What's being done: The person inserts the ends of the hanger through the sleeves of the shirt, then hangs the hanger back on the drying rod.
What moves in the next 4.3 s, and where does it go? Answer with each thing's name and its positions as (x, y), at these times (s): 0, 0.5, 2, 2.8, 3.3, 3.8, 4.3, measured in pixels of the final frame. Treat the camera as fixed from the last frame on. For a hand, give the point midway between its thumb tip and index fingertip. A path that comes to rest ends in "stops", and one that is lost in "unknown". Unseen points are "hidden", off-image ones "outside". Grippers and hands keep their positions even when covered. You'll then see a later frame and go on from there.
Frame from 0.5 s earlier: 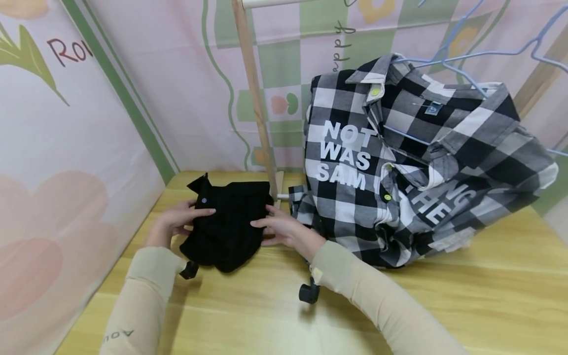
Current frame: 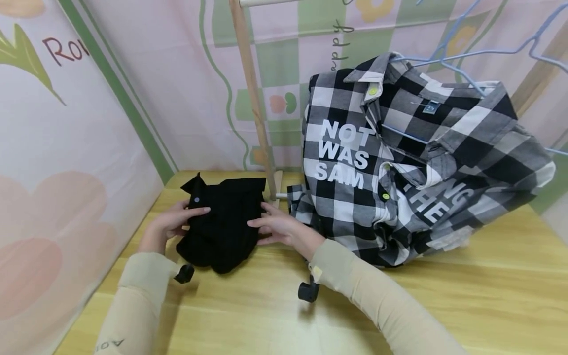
folded black garment: (225, 222) (223, 223) (260, 251) (282, 263) (309, 276) (319, 272) (321, 265)
left hand: (218, 205) (218, 206) (256, 227) (279, 238) (302, 248) (311, 247) (312, 242)
right hand: (268, 212) (267, 210) (309, 229) (327, 240) (350, 255) (365, 255) (370, 256)

